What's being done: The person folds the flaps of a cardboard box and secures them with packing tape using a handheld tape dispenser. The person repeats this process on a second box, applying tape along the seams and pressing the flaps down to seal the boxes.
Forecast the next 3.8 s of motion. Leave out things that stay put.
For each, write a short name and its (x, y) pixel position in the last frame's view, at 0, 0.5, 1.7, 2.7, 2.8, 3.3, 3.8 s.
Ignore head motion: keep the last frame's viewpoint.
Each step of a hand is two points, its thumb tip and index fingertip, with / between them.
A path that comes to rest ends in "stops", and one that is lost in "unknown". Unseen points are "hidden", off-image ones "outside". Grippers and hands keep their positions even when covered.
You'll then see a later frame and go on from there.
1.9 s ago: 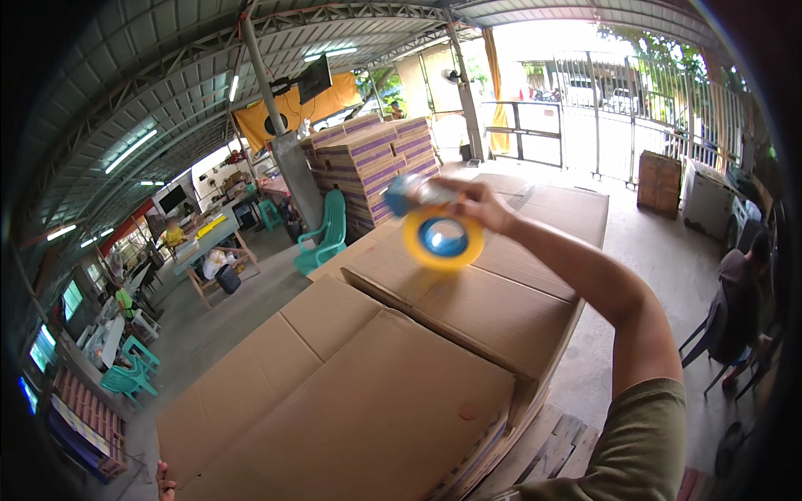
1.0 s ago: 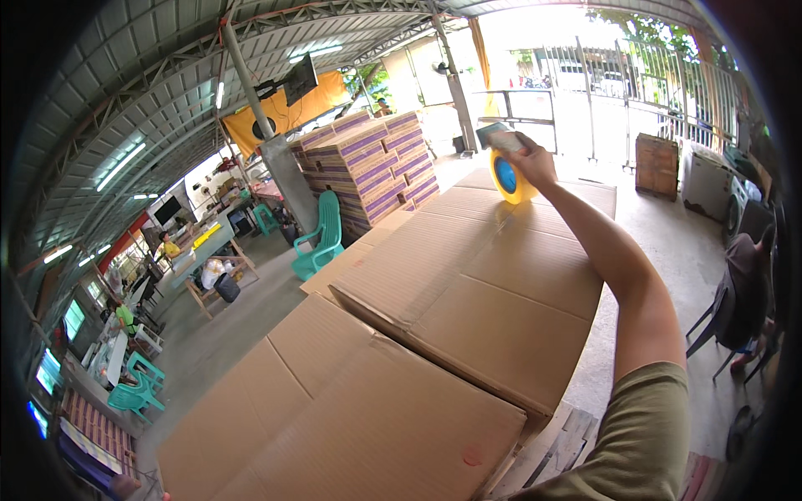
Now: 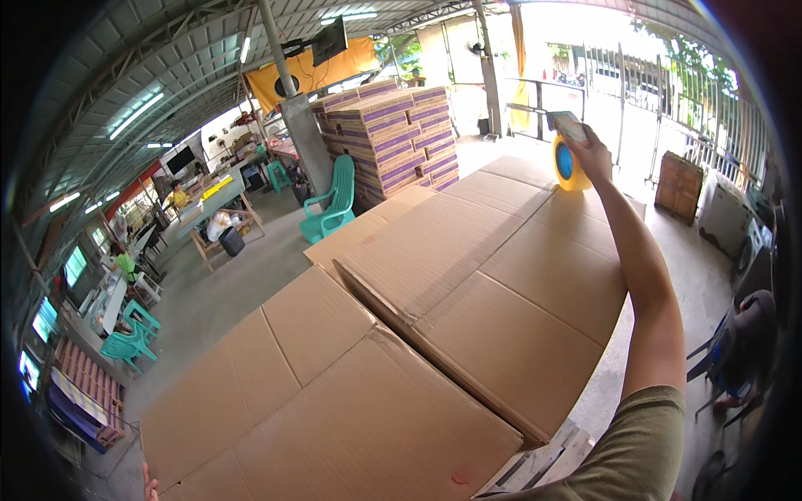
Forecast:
blue and orange tape dispenser with yellowish tape roll: (570, 154) (485, 234) (163, 441) (153, 469) (155, 468) (161, 465) (155, 469)
left hand: (152, 456)/(147, 437) (164, 486)/(161, 464) (133, 469)/(146, 467) (129, 481)/(137, 485) (130, 480)/(143, 489) (129, 490)/(139, 499) (154, 498)/outside
right hand: (564, 137)/(581, 123) (516, 214)/(485, 165) (146, 447)/(131, 393) (140, 476)/(120, 433) (140, 472)/(124, 432) (143, 469)/(133, 430) (136, 472)/(134, 440)

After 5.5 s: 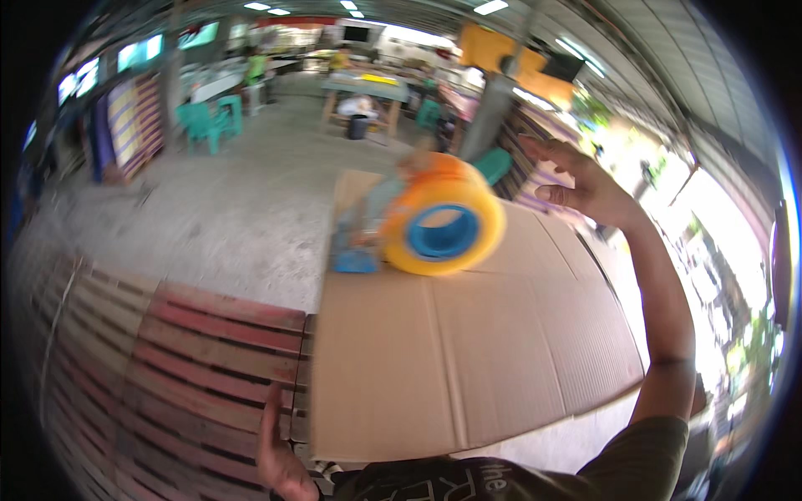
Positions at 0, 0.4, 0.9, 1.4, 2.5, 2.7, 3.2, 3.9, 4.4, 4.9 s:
blue and orange tape dispenser with yellowish tape roll: (424, 219) (424, 219) (424, 219) (424, 219) (424, 219) (424, 219) (424, 219) (424, 219) (393, 185) (470, 205)
brown cardboard illustration board box: (470, 326) (470, 326) (470, 323) (465, 323) (485, 327) (485, 333) (466, 332) (449, 338) (405, 310) (442, 323)
left hand: (288, 476)/(279, 396) (291, 453)/(274, 412) (258, 432)/(240, 399) (331, 464)/(291, 400) (341, 459)/(354, 440) (354, 455)/(364, 445) (233, 351)/(244, 345) (288, 212)/(317, 196) (341, 216)/(342, 211) (340, 220)/(327, 183)
right hand: (549, 202)/(536, 147) (653, 390)/(657, 384) (632, 393)/(632, 387) (628, 367)/(636, 374) (639, 382)/(639, 380) (639, 379)/(639, 376) (615, 457)/(618, 456) (436, 164)/(467, 131) (355, 160)/(365, 166) (450, 176)/(432, 165)

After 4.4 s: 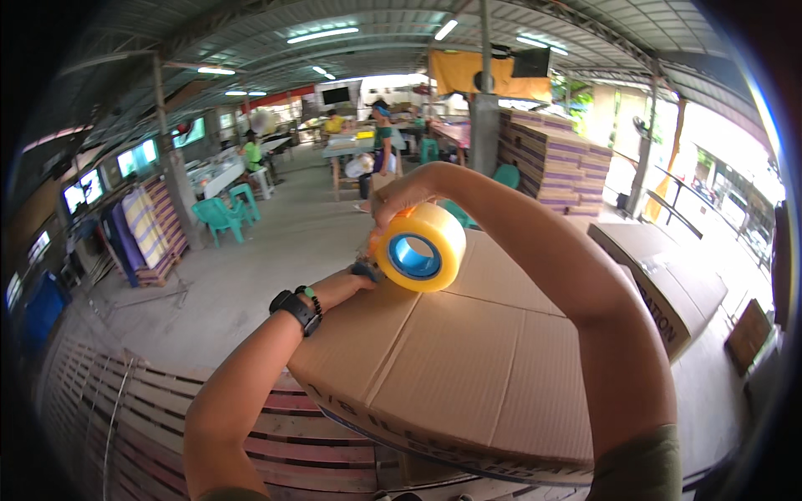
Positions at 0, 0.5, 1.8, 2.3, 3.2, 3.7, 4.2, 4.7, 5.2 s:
blue and orange tape dispenser with yellowish tape roll: (414, 247) (478, 243) (508, 275) (578, 292) (568, 292) (564, 288) (662, 309) (707, 326) (690, 355)
brown cardboard illustration board box: (457, 344) (495, 346) (510, 378) (477, 351) (479, 358) stops
left hand: (379, 285)/(378, 280) (380, 287)/(357, 259) (496, 246)/(491, 245) (510, 235)/(493, 242) (451, 319)/(440, 282) (493, 333)/(469, 287) unknown
right hand: (377, 238)/(385, 238) (454, 228)/(438, 221) (502, 260)/(485, 240) (575, 288)/(572, 272) (553, 287)/(566, 268) (572, 277)/(544, 263) (682, 310)/(654, 283) (731, 327)/(704, 297) (717, 359)/(696, 329)

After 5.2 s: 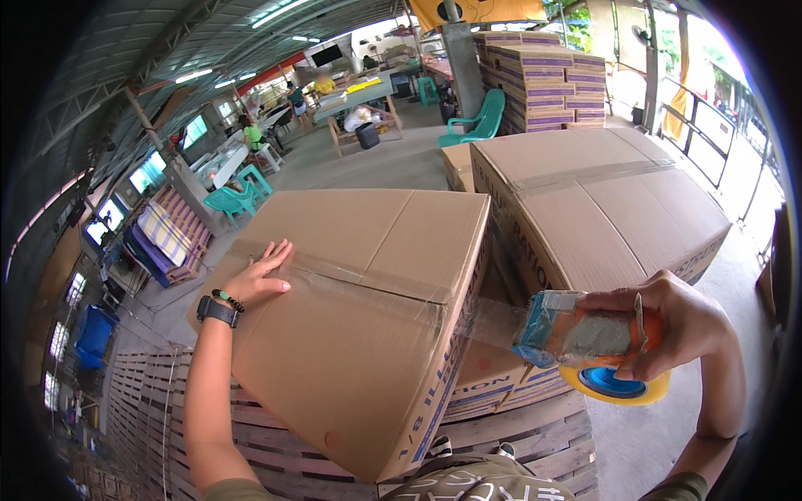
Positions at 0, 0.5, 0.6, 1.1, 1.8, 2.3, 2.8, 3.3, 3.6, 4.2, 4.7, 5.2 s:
blue and orange tape dispenser with yellowish tape roll: (597, 344) (593, 343) (594, 342) (583, 347) (558, 358) (524, 353) (527, 354) (529, 356) (556, 360) (526, 371) (561, 365) (581, 361)
brown cardboard illustration board box: (357, 307) (357, 307) (357, 307) (349, 305) (354, 301) (364, 305) (364, 305) (364, 305) (361, 302) (363, 318) (373, 307) (377, 306)
left hand: (290, 287)/(289, 246) (397, 327)/(360, 261) (411, 313)/(382, 255) (492, 188)/(464, 195) (504, 198)/(463, 200) (436, 276)/(432, 220) (315, 290)/(308, 256) (457, 325)/(428, 251) (427, 363)/(420, 255) (429, 338)/(389, 287) (399, 297)/(384, 324) (392, 289)/(380, 320)
right hand: (626, 381)/(591, 305) (624, 377)/(589, 309) (622, 374)/(588, 307) (612, 383)/(584, 318) (579, 393)/(553, 342) (550, 385)/(520, 338) (558, 390)/(526, 343) (558, 387)/(524, 344) (587, 395)/(558, 345) (543, 391)/(527, 338) (583, 390)/(560, 330) (597, 384)/(579, 325)

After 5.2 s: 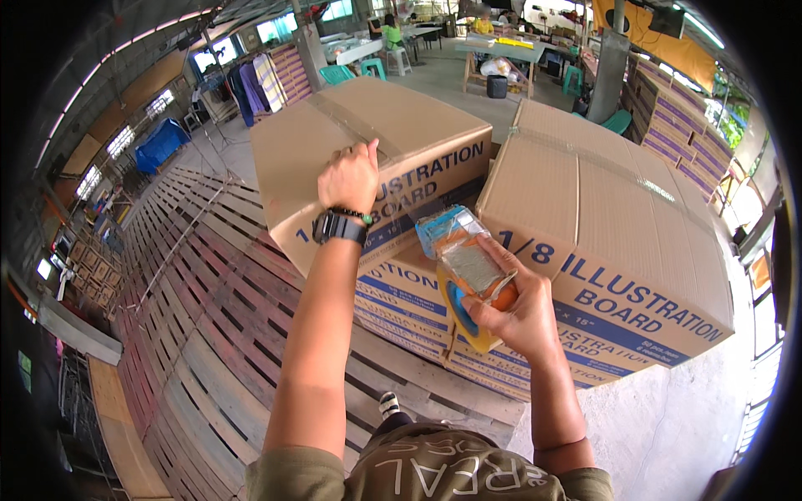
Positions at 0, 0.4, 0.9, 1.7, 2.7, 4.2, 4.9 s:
blue and orange tape dispenser with yellowish tape roll: (466, 269) (440, 267) (432, 265) (483, 395) (360, 97) (333, 94) (348, 269)
brown cardboard illustration board box: (370, 163) (364, 166) (362, 167) (362, 167) (346, 167) (361, 178) (377, 165)
left hand: (374, 143)/(358, 163) (400, 165)/(372, 159) (403, 186)/(422, 154) (418, 258)/(430, 242) (312, 246)/(300, 206) (313, 259)/(309, 234) (298, 225)/(339, 220)
right hand: (469, 305)/(484, 239) (438, 286)/(446, 249) (417, 261)/(440, 250) (492, 415)/(485, 366) (355, 89)/(371, 67) (324, 81)/(333, 73) (375, 335)/(361, 258)

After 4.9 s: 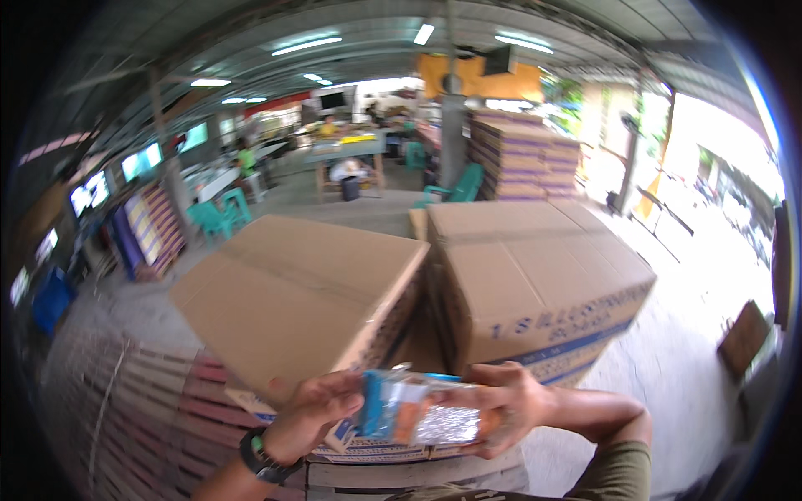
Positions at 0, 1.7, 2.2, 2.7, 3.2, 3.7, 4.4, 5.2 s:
blue and orange tape dispenser with yellowish tape roll: (420, 410) (380, 305) (307, 257) (304, 263) (293, 250) (314, 243) (483, 321) (498, 358)
left hand: (354, 395)/(374, 374) (212, 228)/(213, 229) (221, 238)/(220, 241) (231, 257)/(233, 257) (236, 239)/(240, 251) (234, 238)/(229, 254) (264, 257)/(247, 248) (333, 294)/(306, 269)
right hand: (466, 443)/(441, 394) (395, 321)/(393, 270) (300, 251)/(313, 222) (296, 260)/(310, 232) (287, 252)/(302, 216) (309, 247)/(323, 204) (516, 345)/(484, 284) (518, 373)/(494, 328)

